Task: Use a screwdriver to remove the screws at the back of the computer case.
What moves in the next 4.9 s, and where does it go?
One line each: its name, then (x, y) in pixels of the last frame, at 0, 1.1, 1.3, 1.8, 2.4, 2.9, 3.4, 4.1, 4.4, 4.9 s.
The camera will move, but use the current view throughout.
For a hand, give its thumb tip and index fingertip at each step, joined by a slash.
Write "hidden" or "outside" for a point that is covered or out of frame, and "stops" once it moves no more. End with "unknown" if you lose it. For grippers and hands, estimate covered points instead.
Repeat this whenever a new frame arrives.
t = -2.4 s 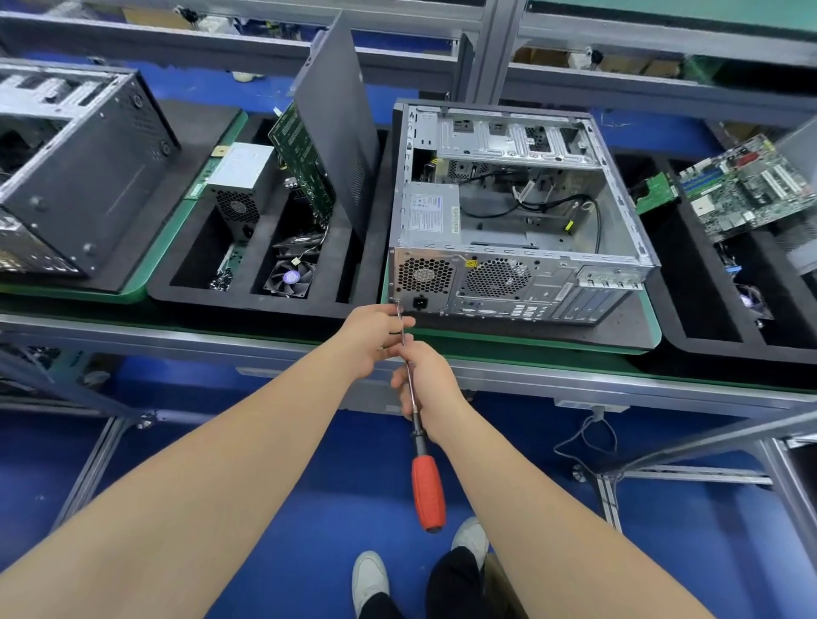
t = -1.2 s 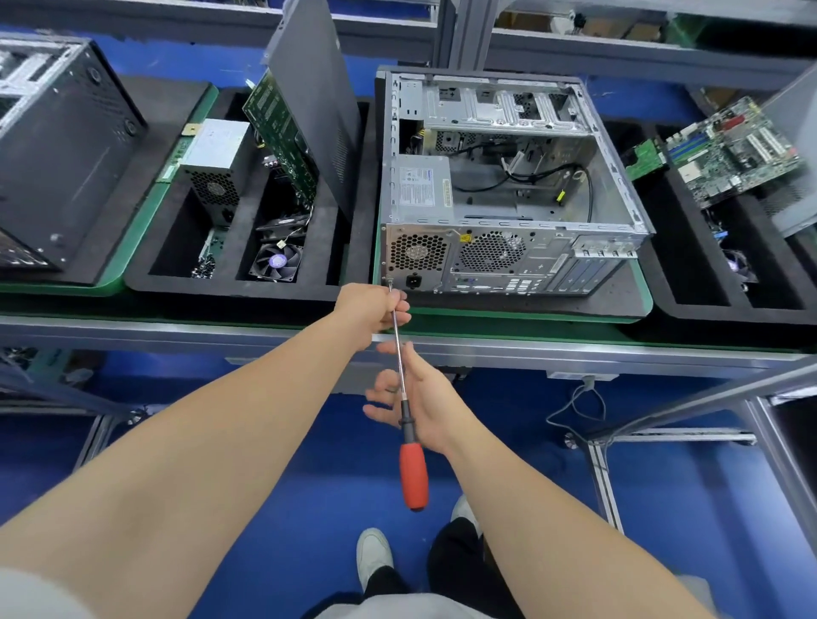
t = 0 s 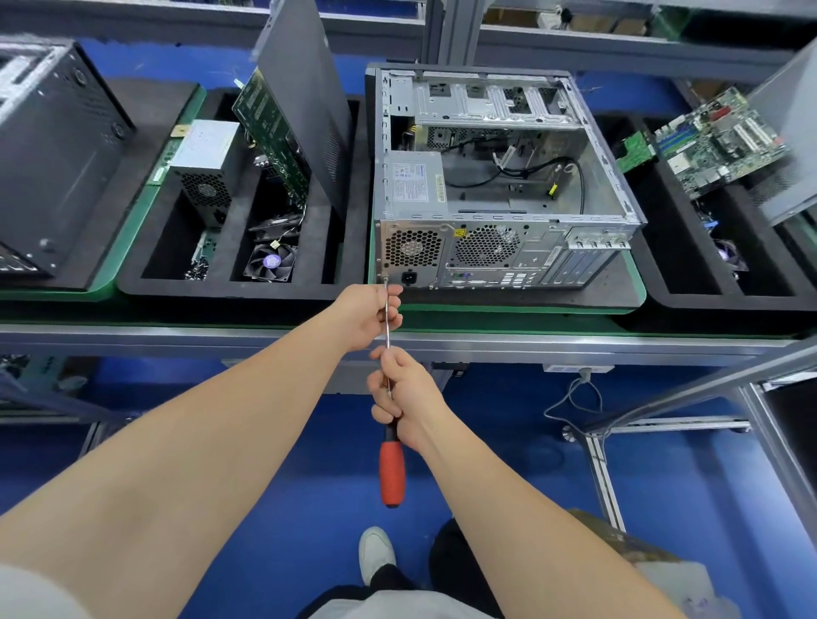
red-handled screwdriver: (391, 431) (398, 433) (397, 431) (398, 429) (401, 431) (405, 426) (402, 431) (403, 430) (400, 433) (409, 425)
left hand: (381, 306)/(401, 300) (385, 296)/(404, 293) (387, 292)/(401, 291) (386, 293)/(399, 290) (391, 295)/(404, 289) (386, 295)/(402, 289) (393, 292)/(403, 291) (386, 294)/(402, 289) stops
right hand: (385, 354)/(369, 361) (387, 352)/(376, 358) (386, 351)/(381, 359) (388, 336)/(374, 344) (384, 341)/(378, 350) (393, 333)/(379, 340) (382, 337)/(377, 348) (390, 338)/(376, 343) (382, 342)/(375, 348) (391, 338)/(377, 338)

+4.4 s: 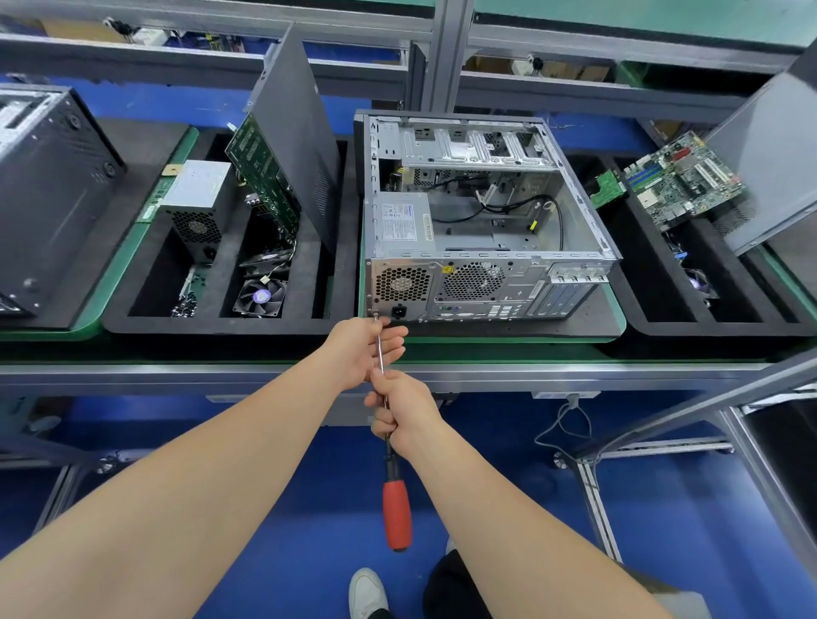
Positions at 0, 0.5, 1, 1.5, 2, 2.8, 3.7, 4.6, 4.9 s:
red-handled screwdriver: (392, 470) (401, 461) (397, 469) (389, 467) (396, 468) (516, 437) (670, 395) (490, 445) (466, 479)
left hand: (379, 329)/(391, 325) (376, 331)/(389, 323) (387, 325)/(394, 323) (382, 317)/(395, 321) (380, 314)/(388, 318) (511, 338)/(521, 348) (656, 300)/(651, 298) (539, 345)/(551, 358) (457, 359)/(444, 343)
right hand: (373, 377)/(366, 382) (382, 372)/(369, 373) (374, 379)/(370, 383) (383, 377)/(366, 378) (378, 377)/(368, 383) (545, 350)/(529, 356) (670, 308)/(665, 323) (533, 368)/(508, 372) (452, 382)/(432, 390)

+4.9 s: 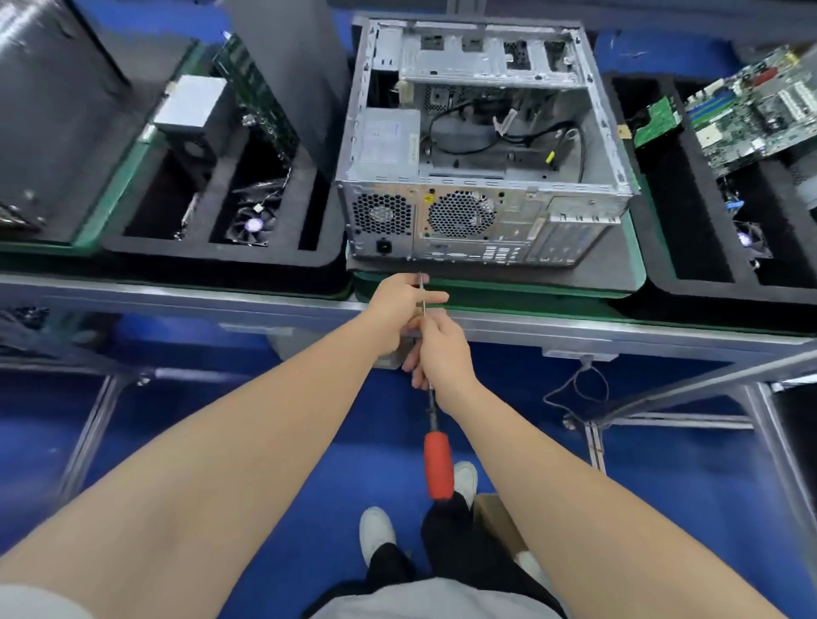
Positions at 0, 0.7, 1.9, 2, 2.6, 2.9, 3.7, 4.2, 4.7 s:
red-handled screwdriver: (434, 421) (421, 404) (398, 403) (407, 404) (390, 404) (409, 404) (404, 405) (382, 404) (399, 419)
left hand: (439, 300)/(430, 284) (409, 278)/(408, 273) (407, 275)/(415, 285) (407, 275)/(418, 284) (399, 282)/(415, 285) (400, 284)/(411, 281) (405, 282)/(421, 281) stops
right hand: (430, 324)/(410, 331) (418, 306)/(399, 315) (406, 309)/(385, 326) (406, 320)/(381, 335) (393, 323)/(379, 347) (401, 325)/(392, 338) (403, 323)/(390, 335) (390, 333)/(374, 346) (403, 335)/(386, 340)

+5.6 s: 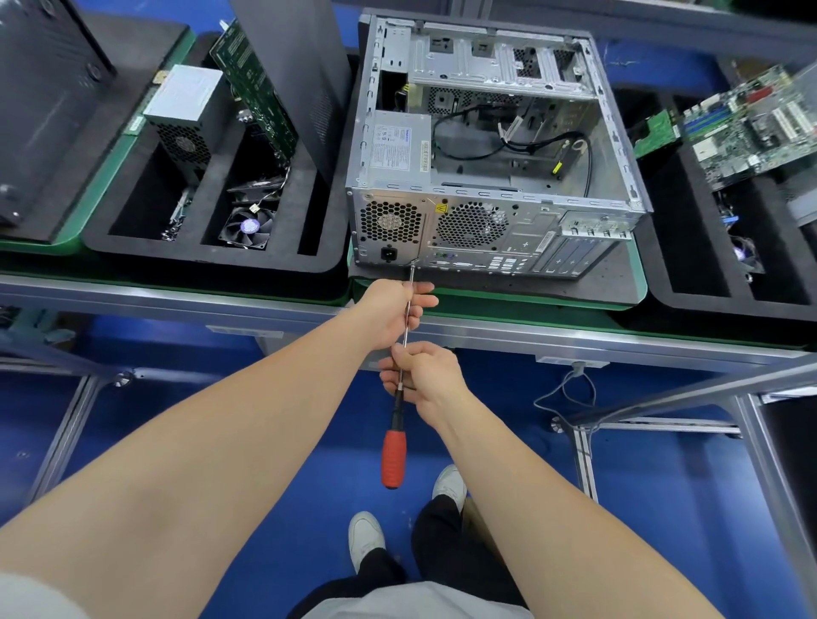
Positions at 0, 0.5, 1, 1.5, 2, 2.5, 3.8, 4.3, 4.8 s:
red-handled screwdriver: (398, 416) (423, 419) (414, 452) (405, 420) (407, 418) (403, 418) (473, 405) (632, 375) (693, 336)
left hand: (405, 292)/(427, 295) (414, 284)/(434, 288) (412, 288)/(426, 293) (407, 287)/(429, 291) (412, 289)/(421, 296) (403, 289)/(418, 295) (483, 296)/(491, 316) (651, 281)/(648, 298) (691, 253)/(697, 251)
right hand: (394, 351)/(392, 357) (416, 342)/(403, 352) (411, 346)/(402, 360) (406, 342)/(394, 347) (401, 348)/(399, 351) (396, 346)/(385, 349) (505, 327)/(490, 335) (680, 294)/(653, 306) (733, 265)/(703, 269)

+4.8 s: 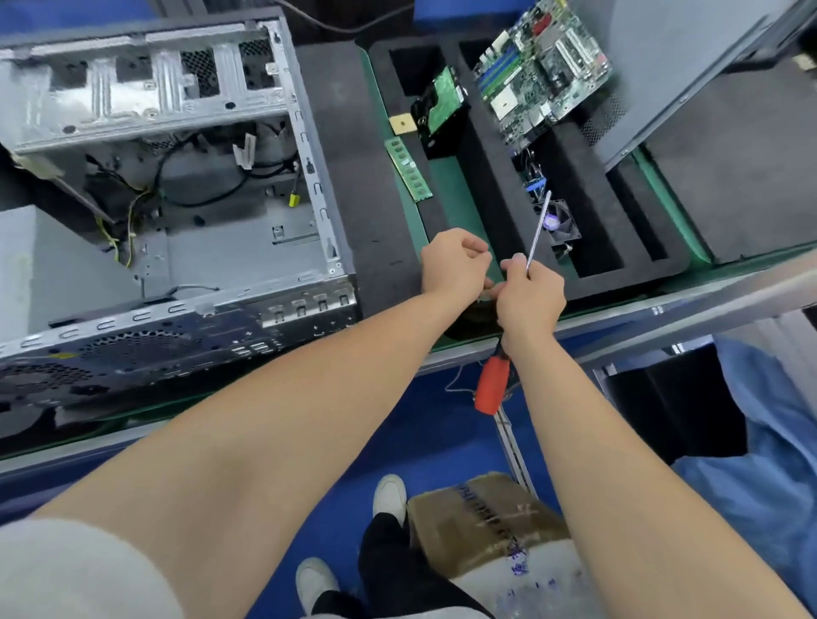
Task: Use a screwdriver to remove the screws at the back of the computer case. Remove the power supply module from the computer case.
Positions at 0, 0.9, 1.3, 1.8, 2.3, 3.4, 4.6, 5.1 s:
red-handled screwdriver: (502, 351) (472, 255) (469, 256) (442, 265) (402, 277) stops
gray power supply with label: (51, 281) (51, 281) (51, 281) (51, 281) (51, 281) (60, 273) (44, 253) (44, 247)
left hand: (479, 256)/(484, 252) (456, 260)/(460, 241) (447, 263)/(451, 239) (444, 213)/(459, 191) (8, 184)/(40, 152) outside outside outside
right hand: (525, 258)/(503, 264) (497, 238)/(475, 235) (492, 238)/(494, 253) (500, 192)/(510, 200) (85, 151)/(85, 162) outside/(88, 201) outside/(30, 210) outside/(64, 207)

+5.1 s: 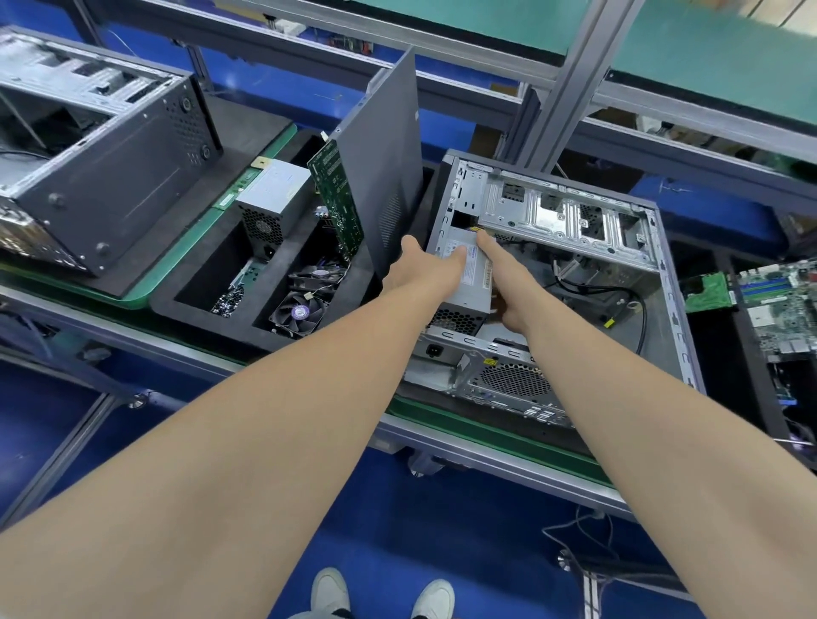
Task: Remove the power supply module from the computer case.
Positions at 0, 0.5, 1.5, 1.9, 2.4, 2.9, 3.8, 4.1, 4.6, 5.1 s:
gray power supply with label: (466, 283) (461, 285) (466, 278) (479, 280) (512, 286) (535, 303) (604, 314) (616, 313) (634, 313) (596, 320)
left hand: (461, 244)/(417, 248) (466, 240)/(409, 242) (449, 246)/(412, 249) (480, 248)/(418, 241) (507, 258)/(466, 260) (471, 274)/(492, 279) (486, 300)/(492, 270) (497, 325)/(516, 290) (512, 305)/(506, 299) (498, 311)/(498, 298)
right hand: (472, 231)/(469, 261) (477, 235)/(465, 254) (458, 338)/(490, 239) (489, 339)/(506, 239) (529, 356)/(527, 257) (497, 268)/(578, 266) (636, 337)/(604, 256) (658, 330)/(616, 251) (664, 321)/(616, 237) (610, 331)/(567, 259)

